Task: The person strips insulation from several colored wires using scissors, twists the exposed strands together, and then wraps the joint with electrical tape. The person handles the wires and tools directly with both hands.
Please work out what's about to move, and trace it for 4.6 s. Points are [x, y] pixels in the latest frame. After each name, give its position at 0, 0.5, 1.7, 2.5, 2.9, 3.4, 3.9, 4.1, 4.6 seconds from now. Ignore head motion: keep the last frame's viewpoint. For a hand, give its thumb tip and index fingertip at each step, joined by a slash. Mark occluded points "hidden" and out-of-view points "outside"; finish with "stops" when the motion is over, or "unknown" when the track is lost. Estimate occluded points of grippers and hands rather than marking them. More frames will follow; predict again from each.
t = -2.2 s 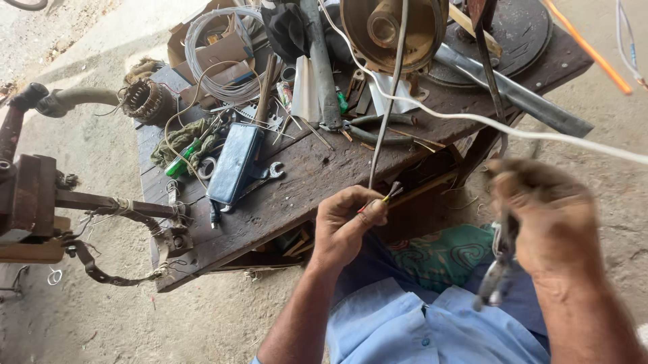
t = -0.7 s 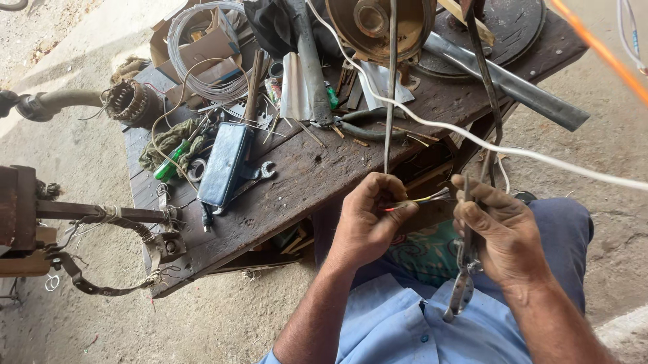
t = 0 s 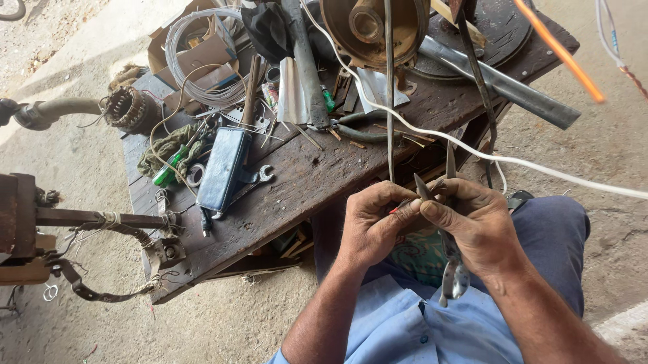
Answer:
large metal scissors: [451, 233] [521, 229] [489, 243] [457, 266] [471, 209] [465, 213] [573, 226] [511, 201] [509, 173]
grey cable with colored cores: [391, 157] [373, 157] [397, 158] [391, 150] [390, 156] [390, 159] [357, 160] [386, 156] [395, 141]
left hand: [420, 207]/[417, 200] [404, 204]/[401, 199] [424, 211]/[426, 207] [408, 206]/[422, 192] [413, 209]/[420, 199] [420, 213]/[426, 200] [387, 199]/[391, 191] [413, 207]/[416, 199] [414, 207]/[422, 209]
right hand: [429, 208]/[424, 197] [544, 157]/[540, 172] [514, 209]/[505, 196] [445, 223]/[420, 213] [435, 223]/[443, 176] [436, 202]/[431, 173] [627, 148]/[586, 138] [488, 211]/[493, 164] [425, 213]/[441, 179]

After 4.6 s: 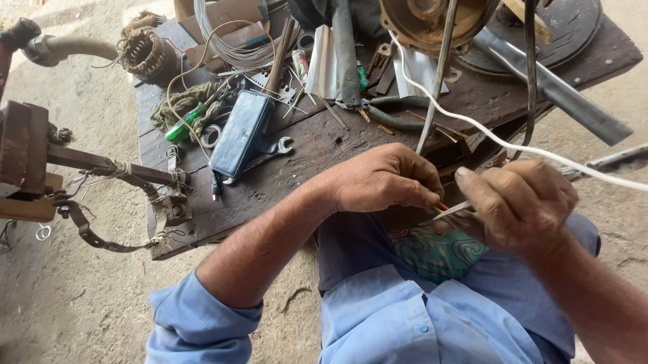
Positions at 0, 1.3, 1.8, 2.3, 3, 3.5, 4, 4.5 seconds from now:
large metal scissors: [542, 182] [565, 196] [502, 220] [486, 255] [568, 262] [468, 264] [594, 236] [485, 238]
grey cable with colored cores: [425, 131] [428, 132] [421, 142] [413, 154] [392, 157] [396, 157] [386, 161] [401, 166]
left hand: [434, 202]/[440, 206] [441, 214]/[450, 213] [432, 212]/[441, 208] [446, 227]/[460, 212] [421, 223]/[438, 210] [429, 236]/[439, 222] [411, 233]/[419, 223] [428, 245]/[439, 239]
right hand: [444, 210]/[467, 179] [489, 206]/[504, 206] [470, 231]/[484, 216] [481, 215]/[461, 229] [600, 205]/[562, 215] [455, 232]/[438, 243] [569, 238]/[573, 230] [440, 260]/[460, 233]

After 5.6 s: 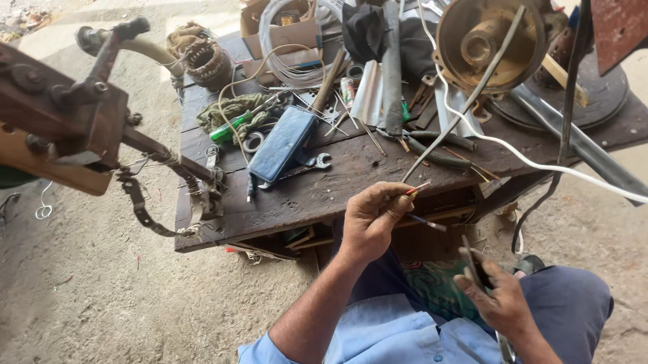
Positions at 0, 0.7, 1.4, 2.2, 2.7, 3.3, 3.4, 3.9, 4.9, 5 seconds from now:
large metal scissors: [484, 288] [404, 168] [371, 149] stops
grey cable with colored cores: [425, 154] [497, 170] [512, 115] [500, 110] [501, 110] [495, 111] [494, 112] [491, 123] [511, 121] [510, 122]
left hand: [409, 200]/[413, 190] [562, 255]/[554, 239] [590, 185]/[587, 171] [582, 177]/[571, 162] [610, 183]/[593, 165] [622, 179]/[618, 159] [629, 182]/[635, 163] [632, 186]/[634, 172] [624, 181]/[624, 173] [627, 182]/[629, 169]
right hand: [455, 274]/[461, 246] [349, 173]/[328, 157] [469, 219]/[466, 192] outside outside [640, 213]/outside [643, 212]/outside outside [591, 173]/[597, 164] [602, 172]/[609, 165]

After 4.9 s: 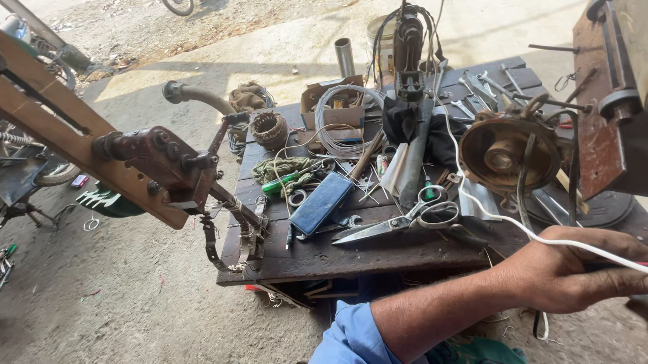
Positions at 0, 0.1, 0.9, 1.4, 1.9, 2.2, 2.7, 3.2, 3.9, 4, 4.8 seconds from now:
grey cable with colored cores: [524, 212] [523, 213] [515, 213] [517, 212] [516, 214] [513, 214] [514, 214] [515, 215] [514, 215] [514, 213] [510, 199]
white lead wire with twisted end: hidden hidden [647, 199] outside outside [639, 202] [647, 200] outside outside outside outside
left hand: [628, 284]/[629, 275] [630, 285]/[633, 273] [602, 280]/[614, 269] [598, 275]/[611, 269] [600, 280]/[609, 276] [591, 279]/[602, 273] [594, 276]/[602, 272] [594, 279]/[608, 273] [597, 282]/[604, 273] [597, 282]/[604, 272] [551, 246]/[558, 237]
right hand: [600, 270]/[606, 263] [610, 272]/[617, 266] [629, 312]/outside [646, 289]/[617, 279] [621, 291]/[633, 287] [635, 305]/[632, 292] [624, 301]/[602, 294] [606, 298]/[637, 293] [607, 299]/[635, 296] [600, 301]/[630, 298] outside

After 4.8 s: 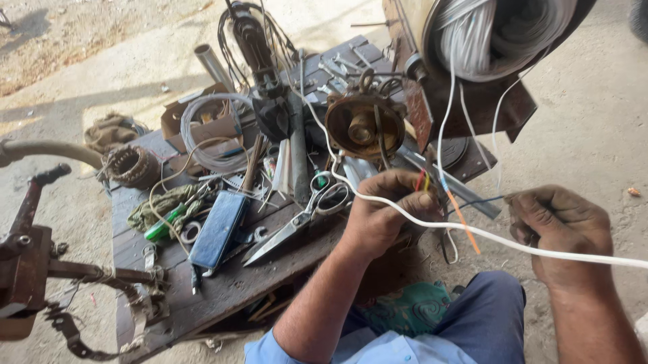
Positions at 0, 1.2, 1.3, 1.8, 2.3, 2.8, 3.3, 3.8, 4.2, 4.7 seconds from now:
grey cable with colored cores: [386, 167] [381, 156] [381, 157] [379, 152] [381, 157] stops
white lead wire with long copper end: [440, 147] [440, 147] [440, 147] [440, 147] [440, 147] [465, 132] [462, 143] [461, 141] [465, 140] [461, 132]
left hand: [426, 196]/[430, 186] [422, 195]/[419, 194] [425, 187]/[428, 185] [408, 176]/[412, 175] [419, 193]/[420, 182] [462, 188]/[467, 177] [463, 195]/[468, 189] [463, 196]/[469, 186] [466, 192]/[472, 179] [468, 190]/[473, 180]
right hand: [527, 197]/[518, 205] [531, 170]/[506, 162] [471, 184]/[468, 144] [443, 200]/[453, 146] [505, 177]/[520, 173] [473, 197]/[494, 194] [475, 183]/[485, 174] [507, 192]/[533, 184] [502, 209]/[495, 189] [501, 201]/[494, 179]

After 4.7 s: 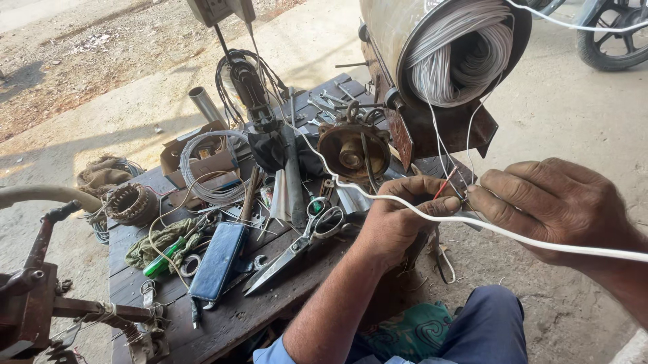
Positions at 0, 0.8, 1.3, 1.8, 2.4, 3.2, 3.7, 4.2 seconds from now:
left hand: [454, 204]/[458, 195] [454, 203]/[456, 194] [451, 209]/[455, 195] [447, 210]/[448, 198] [444, 209]/[446, 199] [442, 208]/[444, 200] [441, 210]/[444, 200] [450, 206]/[454, 195]
right hand: [486, 213]/[476, 193] [471, 215]/[462, 214] [468, 224]/[471, 207] [477, 211]/[484, 196] [475, 212]/[459, 209] [469, 211]/[484, 199] [458, 222]/[458, 213] [463, 212]/[473, 206]

